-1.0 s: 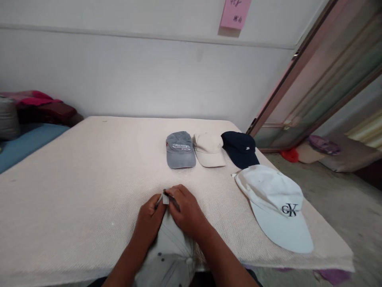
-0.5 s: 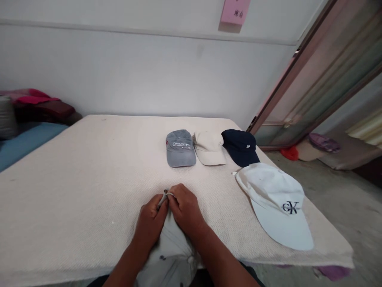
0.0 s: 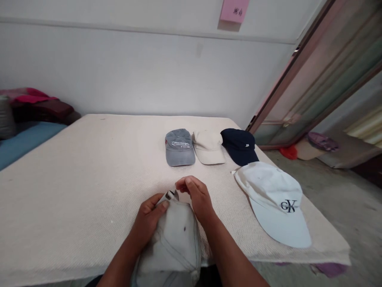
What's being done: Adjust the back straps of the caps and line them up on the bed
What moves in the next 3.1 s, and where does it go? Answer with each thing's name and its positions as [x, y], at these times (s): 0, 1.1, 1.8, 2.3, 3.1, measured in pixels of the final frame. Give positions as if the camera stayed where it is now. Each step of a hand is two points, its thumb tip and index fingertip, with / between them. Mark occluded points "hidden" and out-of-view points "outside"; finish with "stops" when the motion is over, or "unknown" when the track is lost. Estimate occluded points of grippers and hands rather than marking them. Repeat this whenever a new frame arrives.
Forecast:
pale blue cap with polo logo: [171, 243] [154, 232] [167, 232] [136, 232] [114, 171]
left hand: [169, 202]/[174, 195] [140, 184]/[148, 184] [142, 233]/[156, 223] unknown
right hand: [185, 179]/[177, 187] [176, 195]/[170, 194] [187, 179]/[181, 175] [164, 207]/[155, 201] [162, 186]/[157, 187]

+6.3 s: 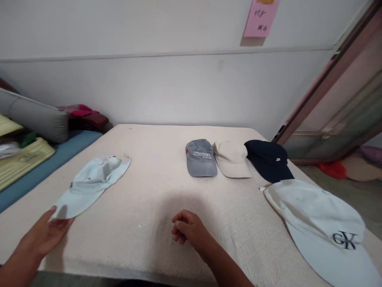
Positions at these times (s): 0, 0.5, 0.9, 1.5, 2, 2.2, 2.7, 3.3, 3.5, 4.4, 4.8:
pale blue cap with polo logo: hidden hidden hidden [85, 187] [83, 183] [84, 183] [87, 183] [97, 189] stops
white cap with CK logo: [319, 223] [319, 223] [319, 223] [319, 223] [319, 223] [319, 223] [319, 223] [319, 223] [319, 223] [309, 226] [292, 222]
right hand: [176, 225]/[175, 222] [172, 227]/[170, 224] [173, 229]/[171, 225] [171, 233]/[168, 229] [176, 238]/[171, 234] [176, 238]/[171, 235] [175, 238]/[170, 233] [187, 231]/[183, 228] [247, 205]/[242, 200] [342, 238]/[351, 234] [318, 228]/[313, 229]

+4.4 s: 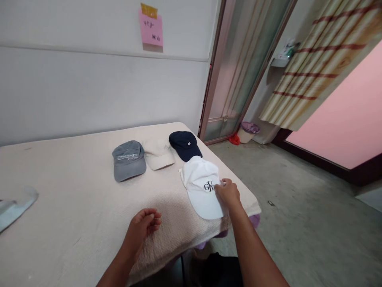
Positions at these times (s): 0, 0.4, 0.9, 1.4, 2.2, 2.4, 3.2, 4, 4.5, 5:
white cap with CK logo: [203, 186] [190, 189] [148, 210] outside outside outside outside outside [81, 280] [85, 269]
left hand: [156, 213]/[156, 212] [157, 215]/[158, 213] [103, 206]/[127, 200] unknown
right hand: [217, 185]/[222, 180] [202, 186]/[203, 187] [175, 221]/[163, 207] [122, 252]/[111, 248] [93, 241]/[96, 240] [93, 240]/[95, 241] [93, 235]/[100, 238] [89, 237]/[101, 237] [112, 209]/[111, 218] [108, 207]/[106, 205]

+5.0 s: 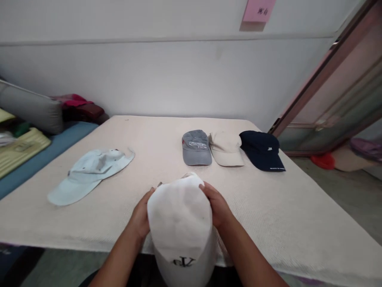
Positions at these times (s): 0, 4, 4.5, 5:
white cap with CK logo: [182, 229] [87, 174] [86, 176] [83, 178]
right hand: [200, 186]/[193, 182] [181, 200]/[179, 199] [182, 200]/[180, 199] [192, 198]/[189, 195]

